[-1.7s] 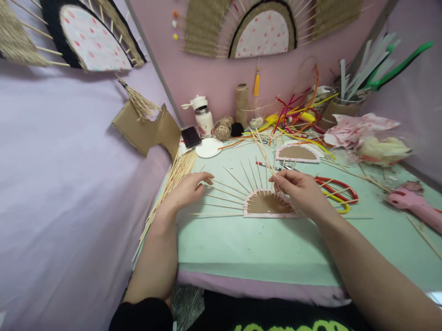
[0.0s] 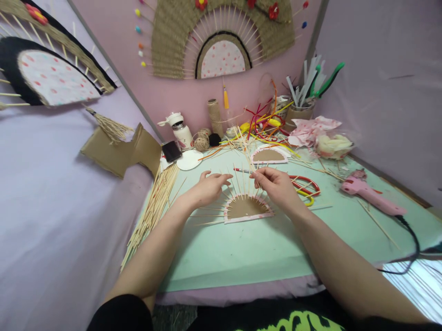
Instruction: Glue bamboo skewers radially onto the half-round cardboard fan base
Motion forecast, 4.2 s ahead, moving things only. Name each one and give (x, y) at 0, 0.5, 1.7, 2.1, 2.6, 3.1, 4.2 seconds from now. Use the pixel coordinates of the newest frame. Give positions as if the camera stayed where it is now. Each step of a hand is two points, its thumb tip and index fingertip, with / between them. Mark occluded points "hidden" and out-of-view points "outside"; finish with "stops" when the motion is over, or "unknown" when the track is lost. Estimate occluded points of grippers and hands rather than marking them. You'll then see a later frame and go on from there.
small bunch of bamboo skewers: (247, 155) (243, 161) (241, 161) (231, 191) (189, 172) (154, 175) (148, 175)
left hand: (215, 188)/(234, 178) (227, 186)/(240, 176) (212, 176)/(215, 178) (234, 187)/(246, 195) (204, 176)/(213, 186) (177, 176)/(182, 179) (174, 177)/(176, 177)
right hand: (252, 172)/(253, 181) (248, 175)/(249, 184) (246, 178)/(251, 184) (235, 208)/(237, 211) (280, 243)/(276, 237) (285, 228)/(283, 215) (281, 230)/(274, 209)

